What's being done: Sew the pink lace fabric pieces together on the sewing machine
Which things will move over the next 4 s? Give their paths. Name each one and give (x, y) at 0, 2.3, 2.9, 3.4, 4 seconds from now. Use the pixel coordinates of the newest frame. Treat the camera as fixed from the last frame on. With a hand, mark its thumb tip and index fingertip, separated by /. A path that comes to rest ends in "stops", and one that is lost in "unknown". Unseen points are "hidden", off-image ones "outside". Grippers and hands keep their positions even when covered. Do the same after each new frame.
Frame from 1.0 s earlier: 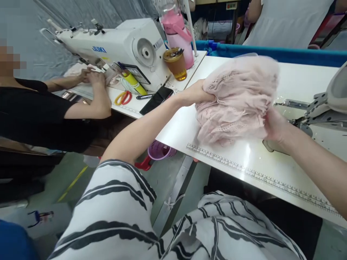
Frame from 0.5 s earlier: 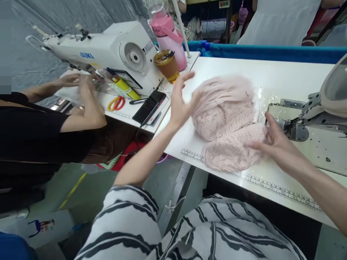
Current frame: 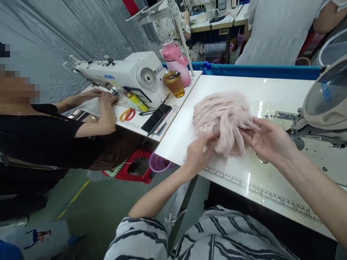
left hand: (211, 140)/(216, 134) (255, 180)/(264, 160) (252, 178)/(256, 161) (252, 176)/(253, 160) (244, 171)/(249, 158)
right hand: (251, 118)/(244, 115) outside outside unknown

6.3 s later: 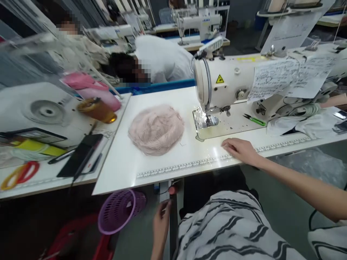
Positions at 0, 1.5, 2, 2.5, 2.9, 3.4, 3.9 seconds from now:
right hand: (226, 147)/(223, 148) (211, 117)/(212, 120) (211, 116)/(214, 118) (211, 116)/(213, 119) (210, 116)/(213, 119) (212, 118)/(214, 121) (212, 118)/(216, 120)

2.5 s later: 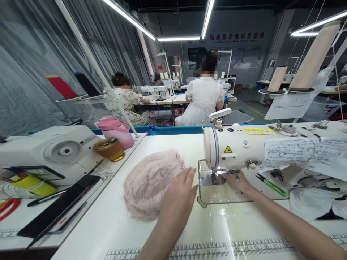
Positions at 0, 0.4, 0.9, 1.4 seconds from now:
left hand: (193, 184)/(195, 169) (172, 188)/(173, 173) (178, 182)/(178, 180) (173, 181)/(174, 178)

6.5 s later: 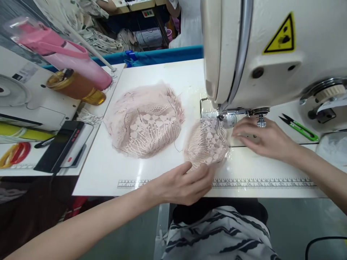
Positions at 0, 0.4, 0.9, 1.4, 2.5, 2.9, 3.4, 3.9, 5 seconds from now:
single pink lace piece: (207, 144) (208, 139) (206, 137) (205, 135) (209, 133) (208, 132) (204, 129) (201, 126) (202, 124)
left hand: (207, 182)/(209, 176) (208, 156)/(204, 151) (215, 141)/(211, 150) (215, 148)/(221, 132) (218, 148)/(221, 131) (218, 145)/(222, 130) (213, 145)/(220, 132) (208, 142)/(217, 129) (216, 141)/(219, 125)
right hand: (241, 140)/(232, 140) (231, 148)/(227, 149) (228, 149)/(223, 139) (231, 145)/(222, 142) (231, 141)/(223, 140) (232, 137)/(223, 135) (231, 140)/(220, 138) (224, 137)/(216, 137) (237, 127)/(224, 126)

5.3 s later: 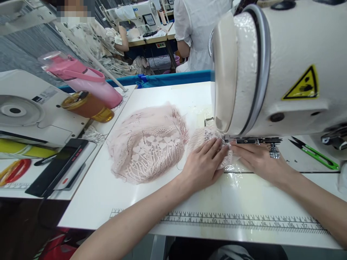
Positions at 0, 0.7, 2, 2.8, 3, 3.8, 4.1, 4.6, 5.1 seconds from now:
single pink lace piece: (208, 146) (206, 142) (206, 140) (207, 140) (207, 138) (205, 136) stops
left hand: (225, 165)/(227, 147) (217, 165)/(225, 152) (218, 164)/(224, 149) (223, 163)/(228, 149) (224, 162)/(227, 147) (220, 160)/(220, 158) (220, 164)/(228, 150) (218, 162)/(225, 150) (221, 161)/(225, 149)

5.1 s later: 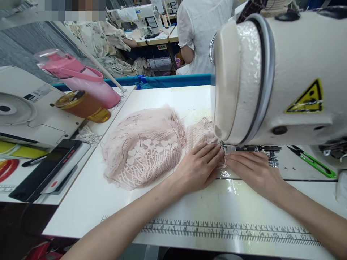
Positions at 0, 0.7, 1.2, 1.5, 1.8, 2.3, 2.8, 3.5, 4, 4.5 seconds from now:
single pink lace piece: (204, 139) (203, 138) (204, 137) (202, 137) (202, 137) (203, 138) (201, 139) (203, 135) (204, 139) (195, 174)
green thread snips: (313, 162) (313, 162) (313, 162) (313, 162) (313, 162) (313, 162) (313, 162) (313, 162) (298, 156) (271, 174)
left hand: (219, 167)/(224, 154) (221, 166)/(226, 152) (214, 165)/(220, 156) (214, 163)/(220, 153) (217, 164)/(220, 152) (221, 168)/(222, 155) (221, 166)/(220, 152) (224, 169)/(221, 147) (194, 119)/(196, 116) (181, 196)/(190, 201)
right hand: (239, 164)/(226, 164) (240, 159)/(229, 156) (231, 168)/(225, 160) (230, 166)/(225, 156) (230, 163)/(226, 152) (229, 164)/(227, 156) (229, 163)/(226, 152) (238, 161)/(236, 150) (304, 159)/(292, 151) unknown

